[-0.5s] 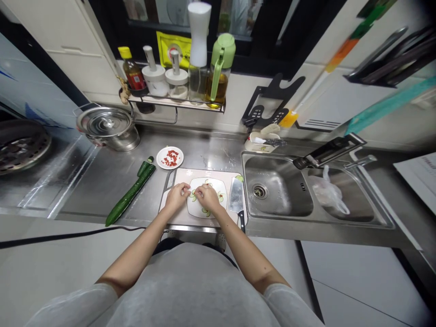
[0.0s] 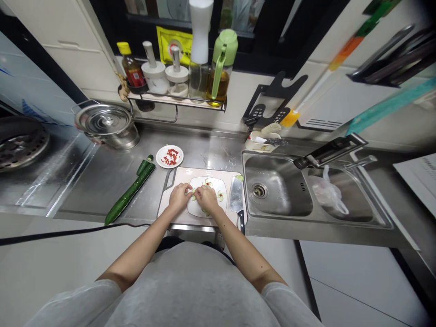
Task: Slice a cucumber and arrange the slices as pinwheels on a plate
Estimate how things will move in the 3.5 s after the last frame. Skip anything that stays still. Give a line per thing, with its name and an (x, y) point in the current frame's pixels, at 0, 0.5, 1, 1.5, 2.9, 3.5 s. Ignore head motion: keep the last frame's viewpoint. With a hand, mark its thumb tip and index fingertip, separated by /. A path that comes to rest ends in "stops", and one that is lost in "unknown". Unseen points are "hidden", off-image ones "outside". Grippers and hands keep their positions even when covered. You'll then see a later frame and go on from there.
white square plate with cucumber pinwheels: (207, 197) (207, 197) (207, 197) (207, 197) (207, 197) (210, 205)
left hand: (191, 192)/(192, 189) (191, 192)/(192, 190) (191, 192)/(192, 189) (187, 190)/(188, 187) (187, 202)/(186, 195) (187, 216)/(182, 204)
right hand: (196, 191)/(196, 194) (196, 192)/(196, 194) (196, 192)/(196, 194) (209, 188)/(207, 188) (227, 209)/(227, 205) (236, 219)/(240, 215)

